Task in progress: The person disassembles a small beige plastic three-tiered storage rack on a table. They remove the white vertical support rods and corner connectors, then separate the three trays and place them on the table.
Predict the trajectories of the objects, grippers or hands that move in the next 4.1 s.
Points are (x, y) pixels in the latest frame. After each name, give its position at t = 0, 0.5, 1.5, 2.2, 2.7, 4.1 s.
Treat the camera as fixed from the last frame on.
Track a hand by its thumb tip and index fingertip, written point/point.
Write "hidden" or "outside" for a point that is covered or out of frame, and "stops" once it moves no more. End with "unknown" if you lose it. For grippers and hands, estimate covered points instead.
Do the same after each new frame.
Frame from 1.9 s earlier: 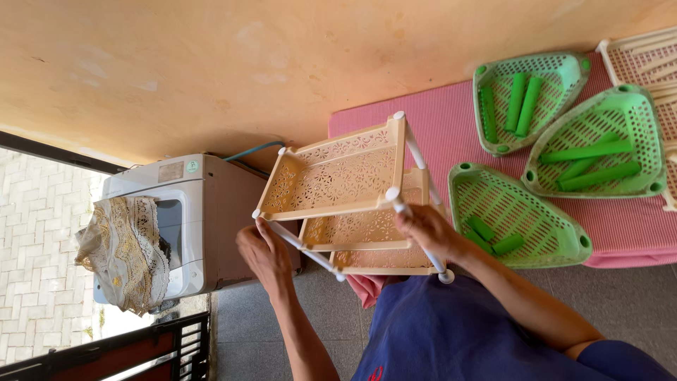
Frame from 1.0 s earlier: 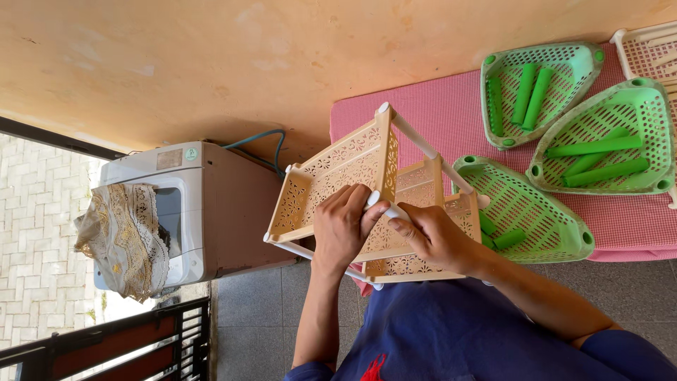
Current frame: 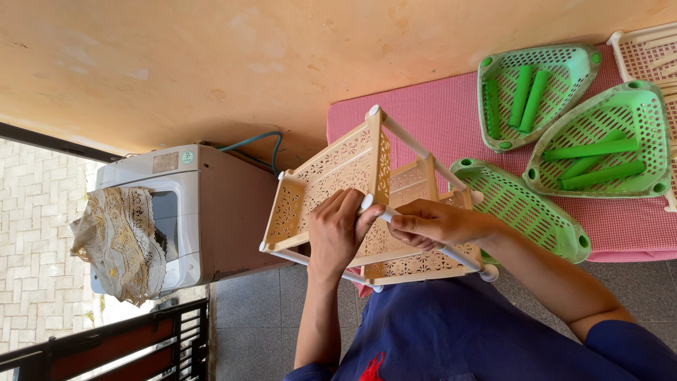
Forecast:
beige top tray with white corner caps: (328, 182) (325, 179) (324, 153) (337, 151) (337, 149) (324, 146)
beige tiered rack with white legs: (410, 233) (407, 225) (391, 217) (401, 228) (402, 226) (384, 218)
white support rod: (394, 219) (394, 221) (327, 229) (297, 232) (295, 234) hidden
white support rod: (405, 137) (404, 135) (388, 144) (392, 204) (395, 209) (267, 208)
white support rod: (291, 255) (289, 253) hidden hidden hidden (416, 119)
white support rod: hidden hidden hidden (404, 115) (407, 107) (391, 186)
left hand: (385, 207)/(357, 211) (371, 204)/(350, 210) (294, 178)/(306, 190) (375, 184)/(351, 188) (365, 180)/(342, 187) (345, 187)/(337, 149)
right hand: (395, 222)/(412, 241) (388, 231)/(391, 234) (385, 161)/(396, 174) (392, 199)/(394, 224) (395, 210)/(396, 231) (386, 196)/(386, 202)

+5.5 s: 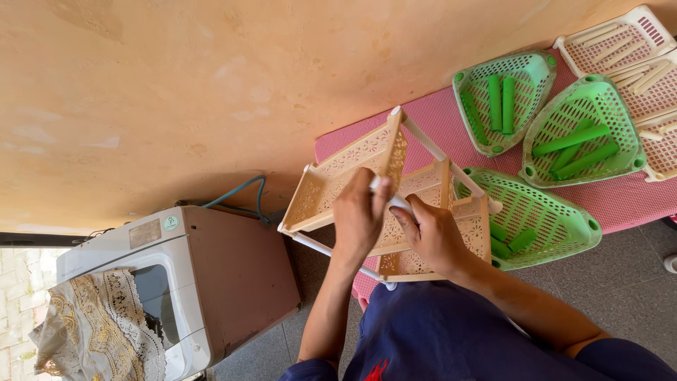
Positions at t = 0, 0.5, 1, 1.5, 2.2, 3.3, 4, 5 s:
beige top tray with white corner caps: (344, 175) (340, 166) (356, 140) (359, 144) (359, 142) (358, 150) (354, 140) (327, 199)
beige tiered rack with white legs: (423, 228) (406, 235) (406, 227) (399, 241) (406, 237) (409, 245) (404, 209) (388, 209)
white support rod: hidden hidden hidden (422, 130) (429, 123) (432, 124) (427, 114) (447, 179)
white support rod: (310, 242) (302, 224) hidden hidden hidden hidden hidden (393, 140)
white support rod: (423, 138) (423, 142) (418, 155) (408, 212) (399, 199) (401, 212) (375, 219) (367, 268)
white support rod: (399, 203) (395, 229) (339, 223) (306, 219) (308, 218) (306, 227) hidden hidden
left hand: (387, 177)/(376, 189) (364, 179)/(355, 196) (328, 157)/(325, 170) (399, 182)/(373, 180) (392, 175)/(370, 177) (389, 184)/(368, 184) (369, 175)/(356, 180) (264, 268)/(281, 251)
right hand: (393, 214)/(400, 211) (417, 188)/(411, 181) (414, 160)/(416, 171) (404, 194)/(402, 220) (389, 202)/(390, 215) (395, 206)/(401, 229) (362, 224)/(365, 224) (362, 278)/(356, 262)

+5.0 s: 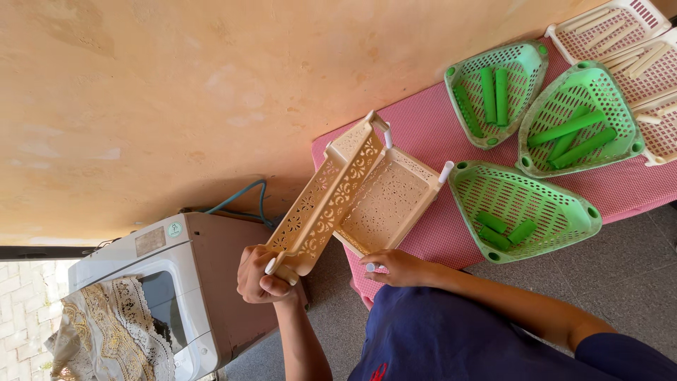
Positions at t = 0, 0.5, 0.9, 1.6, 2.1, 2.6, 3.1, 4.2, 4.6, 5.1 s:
beige top tray with white corner caps: (323, 201) (384, 206) (452, 180) (491, 98) (401, 106) (381, 113) stops
beige tiered rack with white legs: (386, 206) (372, 178) (372, 178) (391, 197) (399, 214) stops
white support rod: (445, 173) hidden hidden (452, 177) (465, 221) (463, 219) (463, 220) (463, 216) (462, 214) (468, 190)
white support rod: (388, 138) (386, 123) (386, 123) (400, 130) (424, 155) stops
white support rod: (371, 267) hidden hidden (368, 258) (362, 277) stops
white support rod: hidden hidden (319, 196) (322, 207) (329, 215) stops
left hand: (262, 273)/(280, 255) (337, 303)/(346, 270) (398, 281)/(412, 242) (406, 217)/(422, 196) (412, 244)/(428, 224) (412, 237)/(426, 222) (414, 241)/(426, 223) (437, 226)/(435, 202) stops
right hand: (366, 278)/(360, 262) (514, 156)/(458, 177) (540, 149)/(521, 137) (539, 126)/(548, 110) (438, 120)/(443, 109) (413, 120)/(415, 117) (423, 135)/(425, 128) (446, 211)/(461, 226) (449, 202)/(442, 210) (453, 197)/(464, 206)

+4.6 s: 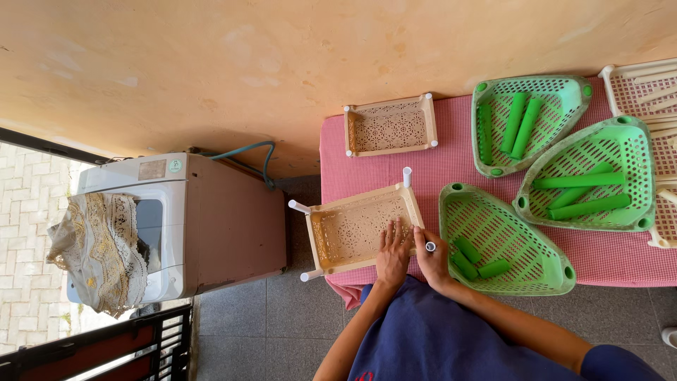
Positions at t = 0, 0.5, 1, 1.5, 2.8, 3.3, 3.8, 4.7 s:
white support rod: (429, 247) (436, 229) (439, 193) (406, 134) (368, 127) stops
white support rod: (407, 177) (407, 177) (407, 177) (407, 177) (410, 173) (409, 172) (408, 169) (434, 142)
right hand: (418, 233)/(411, 238) (416, 233)/(425, 244) (433, 174)/(429, 178) (410, 124)/(408, 125) (400, 161)/(402, 182) (396, 165)/(398, 176) (391, 173)/(405, 183) (423, 135)/(428, 135)

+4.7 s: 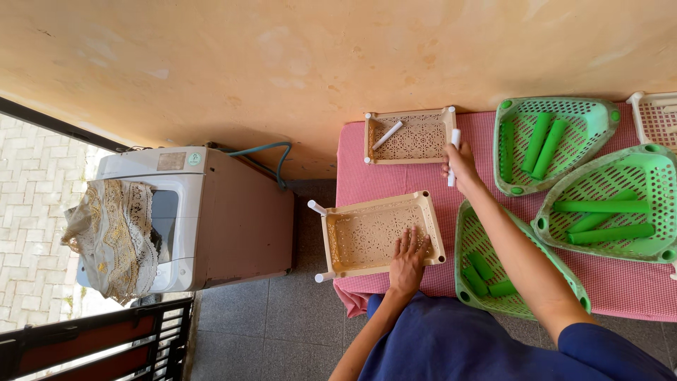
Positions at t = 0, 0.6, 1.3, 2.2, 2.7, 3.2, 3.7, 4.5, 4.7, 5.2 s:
beige tiered rack with white legs: (383, 234) (383, 234) (380, 239) (311, 251) (311, 285) (287, 239) (287, 243) (266, 261) (270, 260) (290, 253)
white support rod: (454, 157) (413, 129) stops
white support rod: (325, 276) (325, 276) (322, 280) (373, 284) (355, 332) (364, 306) (351, 337) (417, 254) (421, 190) (408, 137)
white support rod: (317, 207) (317, 207) (316, 210) (403, 205) (405, 242) (400, 247) (404, 273) (355, 241) (358, 248) (381, 270)
left hand: (420, 257)/(428, 234) (420, 257)/(428, 234) (392, 275)/(390, 281) (344, 262)/(331, 249) (352, 294)/(321, 260) (315, 281)/(294, 250) (324, 279)/(299, 255) (267, 285)/(256, 261) (269, 288)/(259, 263) (290, 289)/(280, 261)
right hand: (444, 150)/(449, 149) (441, 139)/(439, 142) (426, 220)/(430, 238) (350, 324)/(367, 277) (340, 338)/(352, 348) (357, 333)/(332, 323) (315, 332)/(324, 359) (416, 251)/(410, 256) (414, 189)/(408, 194) (389, 224)/(369, 259)

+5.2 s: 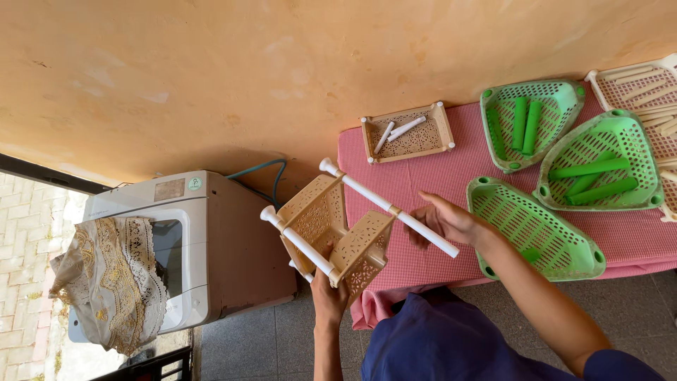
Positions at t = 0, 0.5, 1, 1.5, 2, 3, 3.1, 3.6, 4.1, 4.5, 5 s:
beige tiered rack with white legs: (336, 235) (363, 218) (365, 237) (385, 231) (382, 218) (359, 232) (362, 240) (373, 253) (390, 237) (405, 245) (396, 268)
white support rod: (427, 234) (448, 266) (426, 292) (429, 307) (422, 290) (453, 220) (449, 211) (421, 132) stops
left hand: (340, 274)/(328, 245) (367, 289)/(322, 241) (391, 277)/(387, 230) (393, 270)/(395, 253) (402, 261)/(394, 253) (327, 249)/(327, 241) (329, 259)/(330, 251) (327, 269)/(323, 265) (309, 244)/(323, 239) (309, 250)/(343, 256) (306, 259)/(325, 280)
right hand: (425, 192)/(412, 228) (439, 248)/(432, 264) (415, 287)/(409, 295) (417, 282)/(425, 308) (410, 291)/(411, 300) (455, 217)/(451, 220) (449, 205)/(445, 211) (430, 147)/(425, 151) (471, 200)/(446, 200) (487, 214)/(473, 219) (477, 240)/(465, 250)

